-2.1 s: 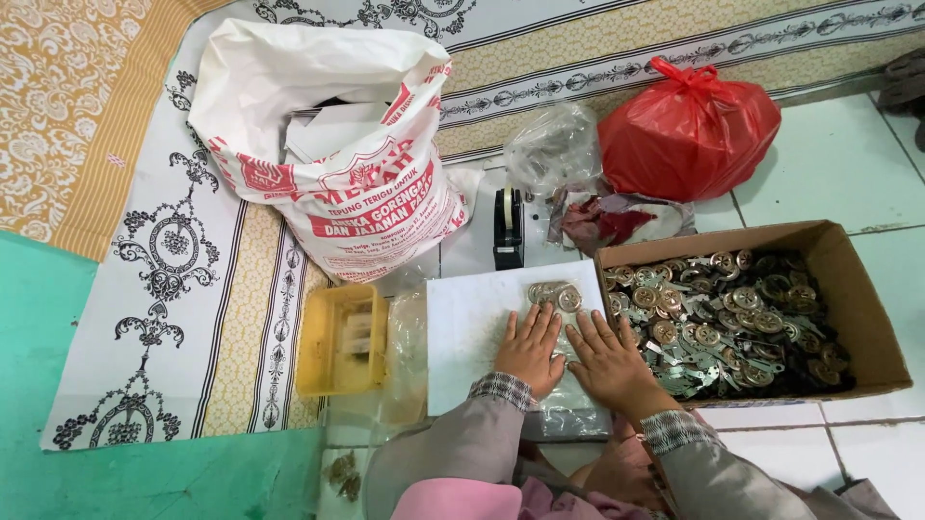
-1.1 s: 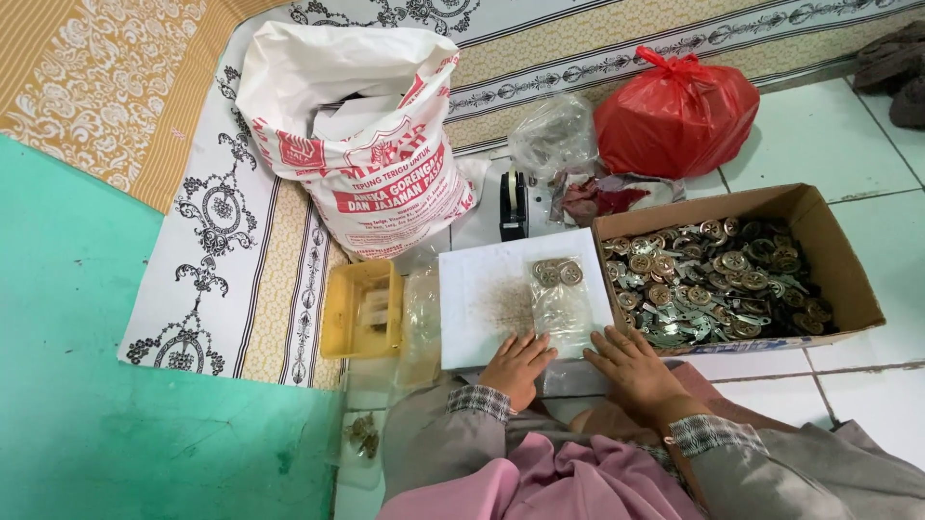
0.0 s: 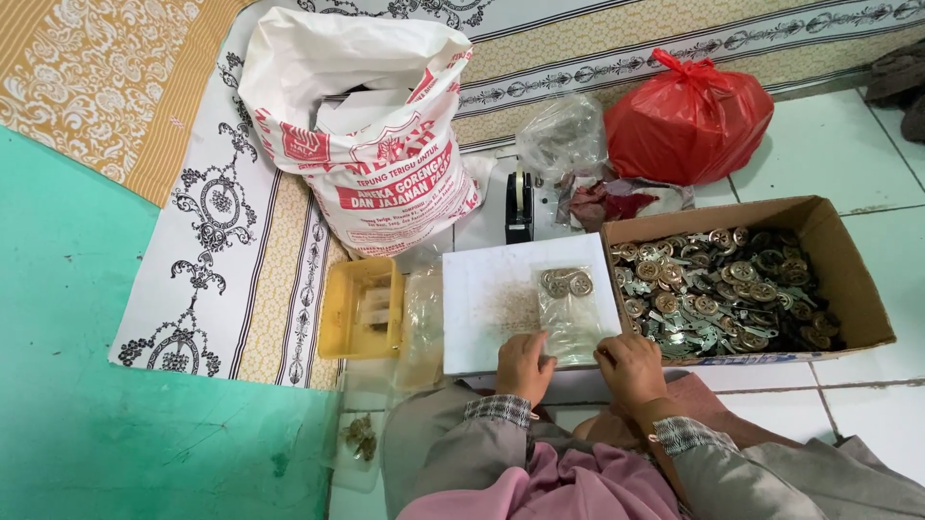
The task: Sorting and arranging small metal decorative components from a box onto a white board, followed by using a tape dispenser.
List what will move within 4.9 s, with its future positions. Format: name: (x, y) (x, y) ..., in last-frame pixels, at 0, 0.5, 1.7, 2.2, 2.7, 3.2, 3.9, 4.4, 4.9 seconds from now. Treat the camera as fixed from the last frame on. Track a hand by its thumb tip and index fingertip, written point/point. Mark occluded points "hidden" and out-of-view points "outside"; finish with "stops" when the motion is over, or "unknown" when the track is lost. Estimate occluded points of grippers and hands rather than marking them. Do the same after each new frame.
clear plastic packet of metal ornaments: (569, 313) (568, 310) (571, 319) (569, 324) (568, 336) (569, 337) (571, 340) (559, 336) (562, 333)
left hand: (551, 356)/(547, 334) (562, 364)/(557, 355) (560, 359)/(555, 351) (560, 358)/(553, 361) (555, 359)/(554, 353) (564, 368)/(559, 366) (573, 389)/(570, 349) (566, 391)/(572, 353) (571, 378)/(574, 346)
right hand: (595, 355)/(601, 346) (596, 365)/(596, 358) (595, 355)/(597, 347) (594, 369)/(595, 360) (602, 363)/(601, 346) (595, 375)/(594, 361) (597, 348)/(598, 333) (577, 397)/(580, 343) (552, 270)/(552, 262)

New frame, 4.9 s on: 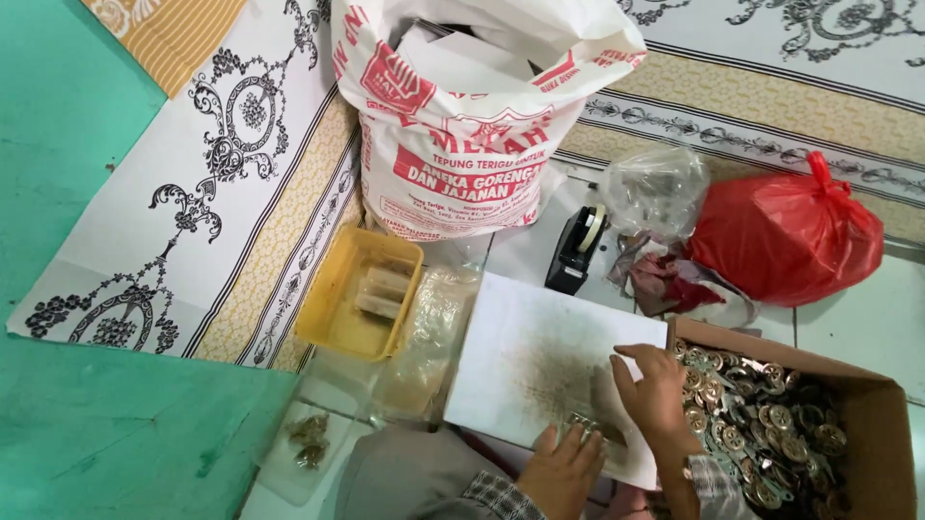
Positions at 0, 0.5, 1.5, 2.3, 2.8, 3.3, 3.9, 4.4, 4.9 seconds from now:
clear plastic packet of metal ornaments: (593, 430) (602, 445) (598, 444) (606, 443) (606, 442) (592, 413) (597, 417) (600, 411) (601, 411)
strip of clear tape: hidden hidden (586, 276) (582, 278) (590, 280) (617, 311) (615, 426) (612, 418) (608, 417)
left hand: (586, 487)/(600, 451) (611, 457)/(611, 448) (605, 460)/(610, 450) (611, 465)/(617, 453) (609, 465)/(614, 449) (592, 465)/(603, 432) (592, 467)/(607, 438) (593, 459)/(606, 438) (593, 463)/(614, 441)
right hand: (615, 362)/(617, 352) (587, 300)/(602, 283) (588, 275)/(594, 278) (591, 284)/(602, 275) (589, 303)/(602, 294) (620, 314)/(626, 312) (629, 446)/(636, 438) (626, 432)/(639, 435) (624, 430)/(640, 432)

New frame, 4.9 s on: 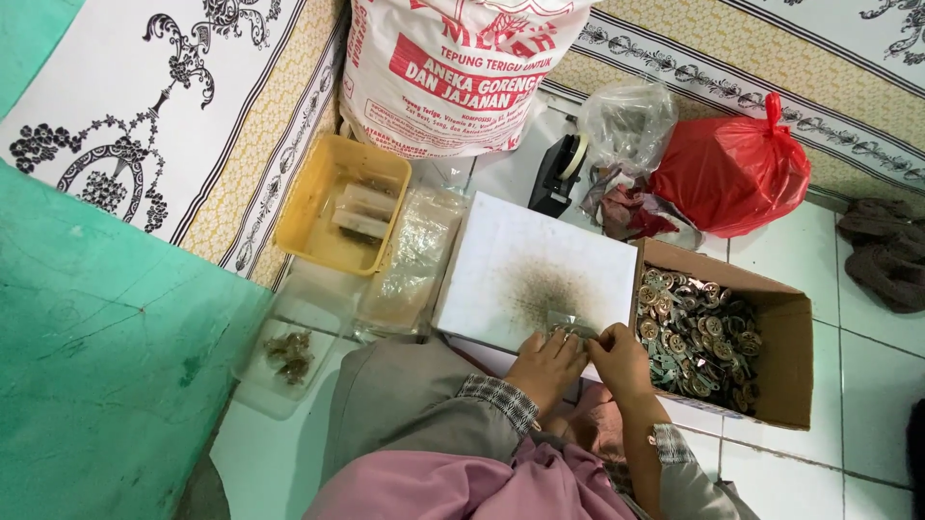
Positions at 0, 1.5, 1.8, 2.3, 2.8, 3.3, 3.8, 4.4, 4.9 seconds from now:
clear plastic packet of metal ornaments: (571, 328) (576, 332) (576, 341) (572, 347) (572, 347) (480, 254) (338, 192) stops
left hand: (563, 371)/(583, 352) (568, 371)/(580, 362) (569, 366)/(571, 363) (554, 353)/(551, 329) (551, 348)/(565, 322) (465, 278)/(462, 258) (355, 219)/(335, 211) (304, 238)/(323, 234) (320, 221)/(338, 216)
right hand: (589, 346)/(601, 348) (598, 328)/(605, 344) (605, 363)/(595, 349) (588, 354)/(601, 337) (595, 341)/(600, 344) (514, 271)/(517, 254) (366, 215)/(369, 193) (366, 218)/(360, 211) (360, 227)/(359, 222)

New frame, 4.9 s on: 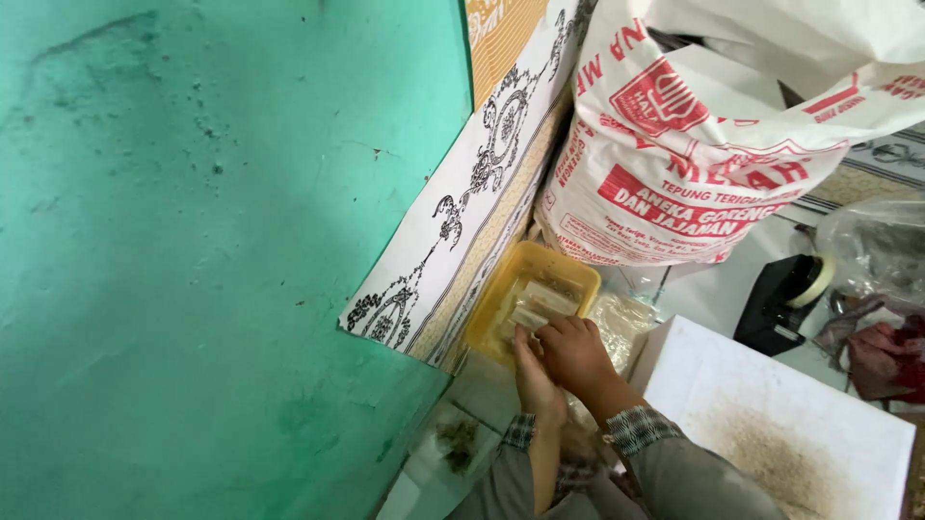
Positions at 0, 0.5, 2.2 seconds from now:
clear plastic packet of metal ornaments: (532, 321) (554, 361) (554, 361)
maroon rag: (887, 361) (887, 361) (899, 406)
left hand: (511, 340)/(520, 327) outside/(694, 517) outside
right hand: (543, 344)/(542, 338) outside (894, 428)/(898, 411)

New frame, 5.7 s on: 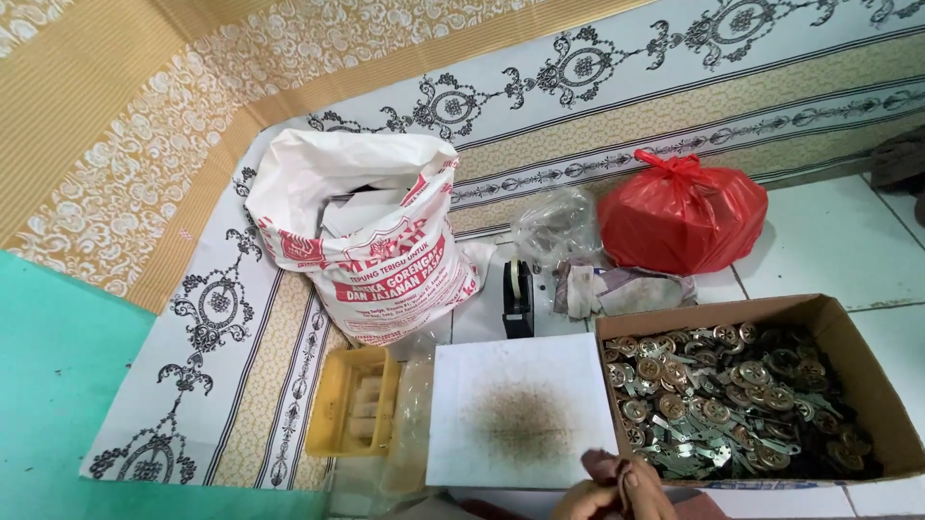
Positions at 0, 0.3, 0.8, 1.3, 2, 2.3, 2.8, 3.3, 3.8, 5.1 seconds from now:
maroon rag: (607, 469) (587, 382) (591, 290) stops
small silver metal piece: hidden hidden hidden hidden hidden hidden hidden (687, 407) (576, 438) (547, 428)
left hand: (615, 512)/(630, 499) (578, 378)/(578, 368) (582, 336)/(579, 309) outside outside outside (669, 496)/(678, 477) (678, 420)/(670, 410) (565, 442)/(563, 434) (693, 420)/(687, 425)
right hand: (619, 467)/(604, 473) (601, 391)/(592, 373) (602, 308)/(595, 289) (639, 497)/(634, 442) (651, 463)/(639, 448) (726, 421)/(720, 409) (728, 426)/(724, 424) (696, 422)/(695, 418) (592, 446)/(585, 439) (720, 436)/(704, 425)

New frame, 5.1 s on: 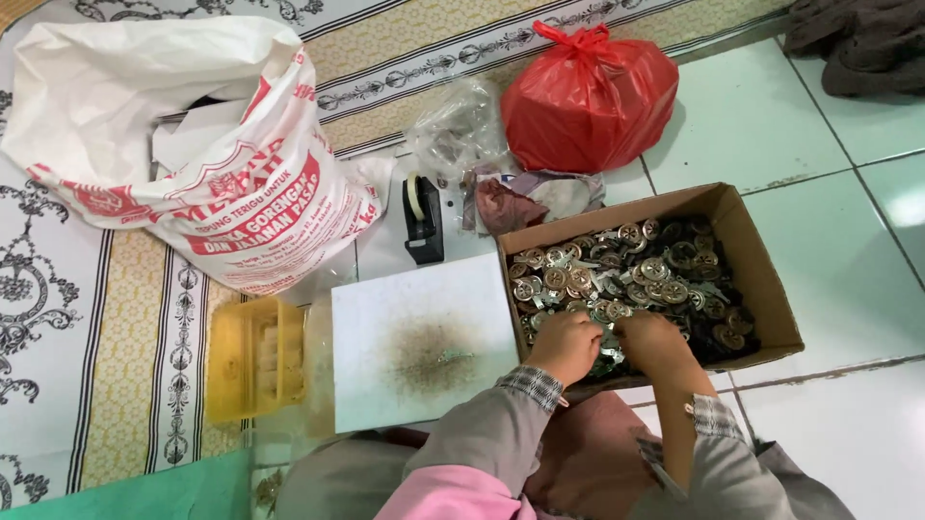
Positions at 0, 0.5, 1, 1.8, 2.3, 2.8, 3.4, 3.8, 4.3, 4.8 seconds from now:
small silver metal piece: hidden hidden (608, 353) (472, 356) (463, 347) (460, 349) (460, 349) (460, 349) hidden hidden
small silver metal piece: hidden hidden hidden hidden hidden hidden hidden (597, 324) (472, 341) (461, 347)
left hand: (600, 331)/(595, 335) (584, 339)/(590, 338) (585, 350)/(585, 357) (456, 358)/(461, 355) (455, 361)/(457, 350) (582, 344)/(578, 341) (572, 349)/(579, 341) (576, 344)/(586, 323) (457, 345)/(458, 335) (450, 350)/(449, 343)
right hand: (629, 337)/(616, 329) (619, 329)/(609, 332) (623, 363)/(622, 357) (491, 349)/(484, 346) (483, 350)/(474, 348) (619, 333)/(618, 326) (612, 337)/(615, 333) (611, 331)/(607, 325) (488, 339)/(484, 329) (472, 341)/(471, 338)

